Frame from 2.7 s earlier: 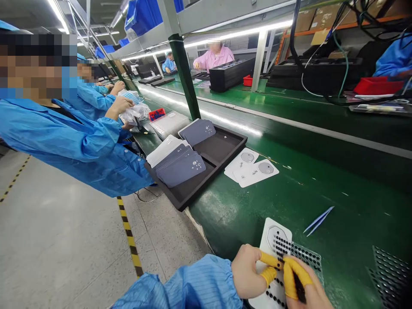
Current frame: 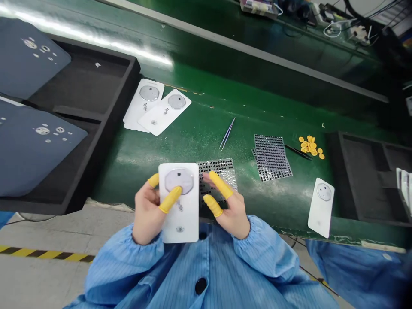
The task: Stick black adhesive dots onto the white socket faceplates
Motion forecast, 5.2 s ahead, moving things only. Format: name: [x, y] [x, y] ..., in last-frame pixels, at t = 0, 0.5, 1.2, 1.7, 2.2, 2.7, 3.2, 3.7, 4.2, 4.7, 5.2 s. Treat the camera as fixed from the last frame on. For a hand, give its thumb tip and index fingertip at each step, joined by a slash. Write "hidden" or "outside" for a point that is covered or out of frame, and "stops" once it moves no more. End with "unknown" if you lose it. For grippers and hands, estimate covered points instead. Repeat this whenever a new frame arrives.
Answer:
white faceplate: [179, 203] [190, 203] [202, 204] [197, 201] [191, 204] [196, 210] [200, 212] [202, 207] [209, 214] [328, 195] [324, 206]
white faceplate: [166, 112] [166, 112] [166, 112] [166, 112] [166, 112] [166, 112] [166, 112] [166, 112] [166, 112] [170, 110] [181, 142]
clear sheet of black adhesive dots: [218, 179] [217, 179] [214, 179] [214, 181] [220, 165] stops
right hand: [207, 198]/[211, 174] [218, 193]/[215, 183] [212, 190]/[206, 185] [214, 179]/[210, 178] [210, 197]/[197, 192] [208, 210]/[198, 199] [207, 216]/[195, 191] [212, 214]/[202, 190] [206, 199]/[211, 173] [327, 183]/[336, 175] [256, 188]/[258, 175]

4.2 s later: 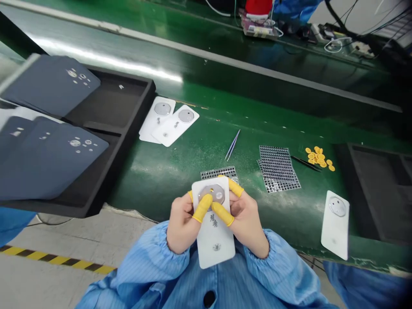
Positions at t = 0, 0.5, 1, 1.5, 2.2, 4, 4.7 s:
white faceplate: [214, 221] [338, 208] [334, 222] stops
white faceplate: [176, 125] [179, 123] [188, 152] [202, 194] [206, 198] [164, 187] [201, 203]
clear sheet of black adhesive dots: [219, 175] [219, 175] [219, 175] [218, 188] stops
left hand: [215, 200]/[215, 200] [184, 131]/[172, 111] unknown
right hand: [211, 207]/[216, 182] [336, 195]/[347, 186] [261, 198]/[263, 185] [222, 206]/[220, 193] [218, 198]/[212, 193] [216, 201]/[213, 187] [217, 196]/[209, 190]

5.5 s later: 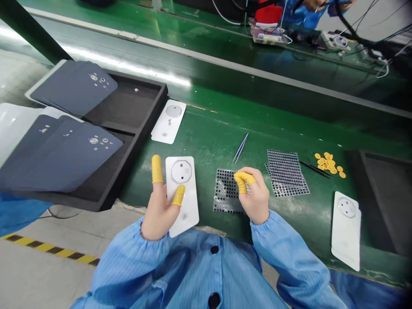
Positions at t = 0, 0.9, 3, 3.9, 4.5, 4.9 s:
white faceplate: [182, 195] [217, 218] [340, 223] stops
white faceplate: [169, 121] [169, 121] [152, 119] [218, 212] [216, 207] [186, 197]
clear sheet of black adhesive dots: [230, 191] [230, 191] [230, 191] [232, 203] [234, 200] [237, 185]
left hand: [188, 189]/[172, 161] [222, 219]/[214, 186] [162, 124]/[129, 82] [223, 211]/[221, 201] [219, 208]/[222, 198] [192, 197]/[173, 169]
right hand: [238, 178]/[234, 175] [224, 215]/[215, 192] [237, 207]/[237, 191] [228, 201]/[222, 195] [227, 203]/[220, 197] [229, 195]/[224, 190]

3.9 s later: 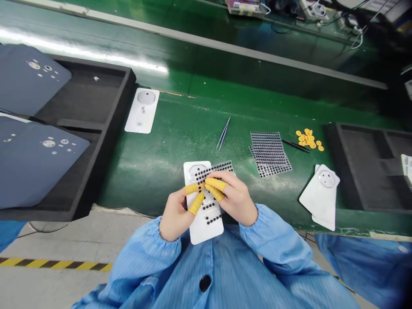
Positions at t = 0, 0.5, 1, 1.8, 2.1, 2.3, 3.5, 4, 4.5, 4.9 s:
white faceplate: [203, 202] [201, 197] [167, 192] [192, 199] [191, 194] [189, 194] [177, 191] [190, 202] [193, 204] [196, 206]
clear sheet of black adhesive dots: [215, 191] [216, 187] [217, 172] [217, 172] [217, 172] [212, 183] [214, 179] [214, 167] stops
left hand: [209, 199]/[207, 190] [205, 197]/[208, 187] [173, 191]/[152, 165] [196, 216]/[189, 182] [190, 204]/[175, 174] unknown
right hand: [211, 189]/[205, 184] [212, 191]/[203, 186] [213, 183]/[207, 178] [201, 208]/[190, 193] [209, 201]/[201, 182] [210, 191]/[206, 177] [211, 174]/[205, 172] [198, 192]/[181, 184] [201, 203]/[189, 186] [201, 207]/[188, 185]

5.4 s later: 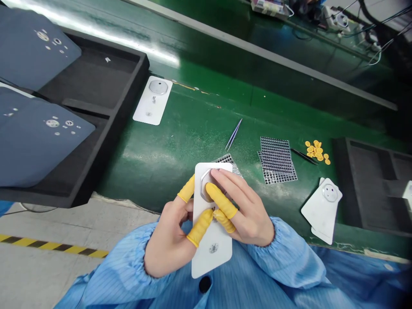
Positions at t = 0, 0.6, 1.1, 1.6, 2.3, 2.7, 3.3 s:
white faceplate: [212, 217] [226, 199] [328, 207] stops
white faceplate: [153, 100] [153, 100] [155, 98] [150, 112] [200, 190] [201, 184] [200, 183]
clear sheet of black adhesive dots: [227, 165] [227, 165] [227, 165] [225, 176] [222, 198] [222, 189] [220, 189]
left hand: [214, 220]/[213, 180] [223, 207]/[225, 193] [167, 106]/[154, 96] [153, 114]/[144, 93] [208, 190]/[206, 185] [208, 190]/[206, 180] [205, 192]/[209, 178]
right hand: [216, 216]/[207, 190] [224, 188]/[237, 165] [325, 194]/[343, 191] [214, 192]/[211, 182] [217, 192]/[209, 187] [212, 184]/[208, 177] [215, 183]/[209, 175]

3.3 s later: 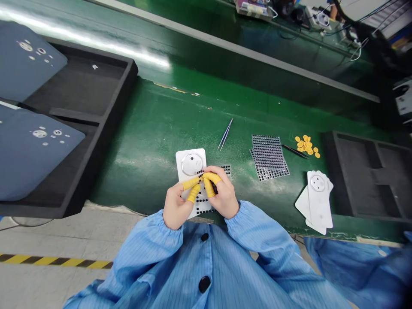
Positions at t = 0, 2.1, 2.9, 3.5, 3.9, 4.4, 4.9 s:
white faceplate: [194, 184] hidden [174, 196] [198, 202] [198, 197] [197, 195] [189, 204]
clear sheet of black adhesive dots: [213, 188] [222, 172] [216, 180] [214, 177] [215, 182] [216, 183] [224, 168]
right hand: [208, 183]/[202, 176] [212, 204]/[205, 184] [217, 192]/[211, 181] [213, 191]/[203, 188] [208, 186]/[203, 183] [211, 174]/[208, 175] [209, 195]/[194, 188]

